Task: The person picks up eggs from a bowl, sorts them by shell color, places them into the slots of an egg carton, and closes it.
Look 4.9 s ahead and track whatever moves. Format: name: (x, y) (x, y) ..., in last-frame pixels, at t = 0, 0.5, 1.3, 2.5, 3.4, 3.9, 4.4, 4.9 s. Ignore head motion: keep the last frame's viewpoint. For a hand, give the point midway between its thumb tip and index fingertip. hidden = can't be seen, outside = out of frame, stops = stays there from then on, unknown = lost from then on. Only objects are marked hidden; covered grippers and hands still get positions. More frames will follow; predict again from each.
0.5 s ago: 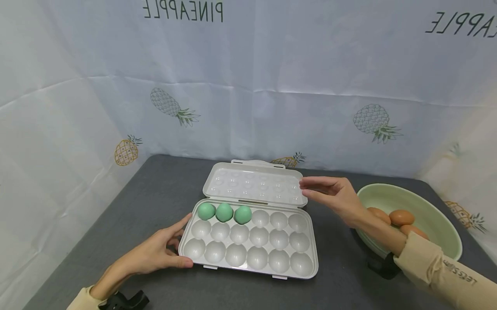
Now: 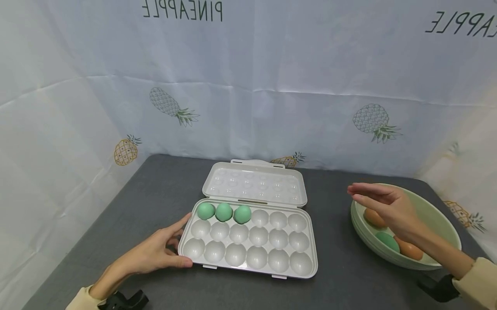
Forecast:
green egg: (388, 243) (388, 243) (388, 243) (372, 226) (371, 222) (371, 214) (365, 199) (355, 192)
right hand: (356, 194) (388, 205) (392, 231) (371, 227) (371, 221) (372, 215) (368, 198) (357, 189)

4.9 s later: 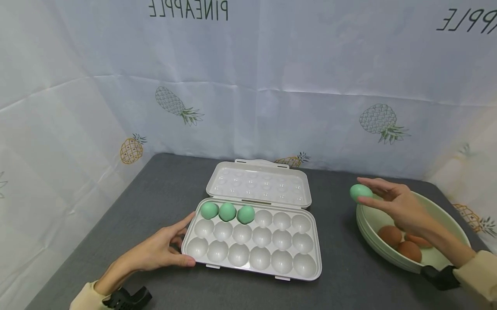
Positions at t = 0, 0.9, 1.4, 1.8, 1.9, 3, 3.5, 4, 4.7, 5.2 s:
green egg: (361, 194) (320, 191) (307, 191) (282, 204) (279, 206) (263, 217) stops
right hand: (363, 191) (318, 189) (307, 190) (280, 203) (277, 205) (260, 219) (261, 219) (263, 219) (290, 206) (335, 199)

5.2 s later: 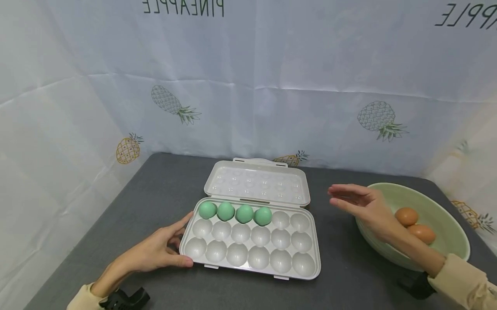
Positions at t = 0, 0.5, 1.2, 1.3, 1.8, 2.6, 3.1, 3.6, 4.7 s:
brown egg: (381, 227) (381, 227) (381, 227) (381, 227) (378, 223) (376, 221) (373, 211) (370, 188) (314, 191)
right hand: (334, 197) (384, 205) (391, 219) (387, 221) (373, 223) (368, 222) (370, 211) (373, 188) (314, 189)

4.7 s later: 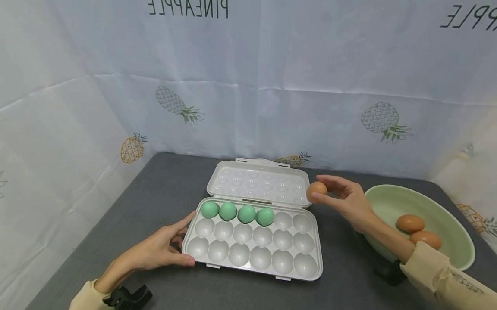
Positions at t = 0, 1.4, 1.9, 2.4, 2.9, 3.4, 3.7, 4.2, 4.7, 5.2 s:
brown egg: (317, 192) (214, 218) (205, 226) stops
right hand: (316, 190) (208, 222) (197, 229) (198, 229) (197, 228) (198, 226) (209, 220) (254, 206) (342, 196) (399, 206)

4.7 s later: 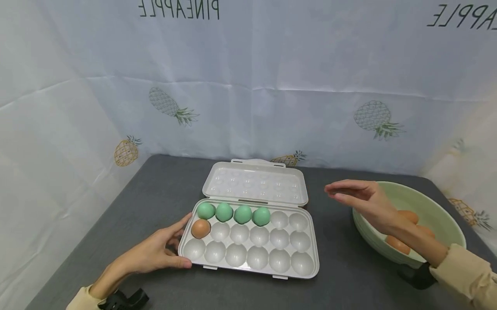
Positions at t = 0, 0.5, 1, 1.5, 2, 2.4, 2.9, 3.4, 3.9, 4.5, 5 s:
brown egg: (398, 245) (398, 245) (398, 245) (396, 239) (386, 232) (378, 227) (375, 225) (373, 225) (369, 219) (369, 202) (368, 195)
right hand: (336, 194) (392, 202) (399, 221) (396, 238) unknown

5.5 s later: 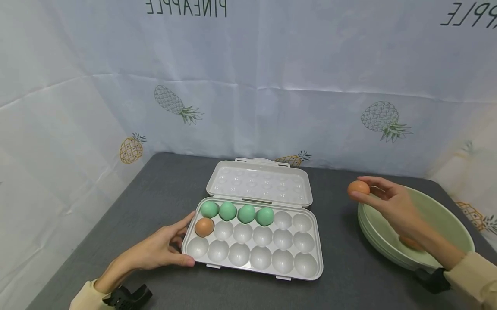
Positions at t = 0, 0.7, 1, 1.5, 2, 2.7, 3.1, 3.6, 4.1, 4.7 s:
brown egg: (358, 190) (333, 193) (325, 194) (307, 197) (281, 202) (232, 217) (227, 228) stops
right hand: (358, 190) (333, 193) (325, 193) (306, 197) (279, 203) (226, 219) (219, 231) stops

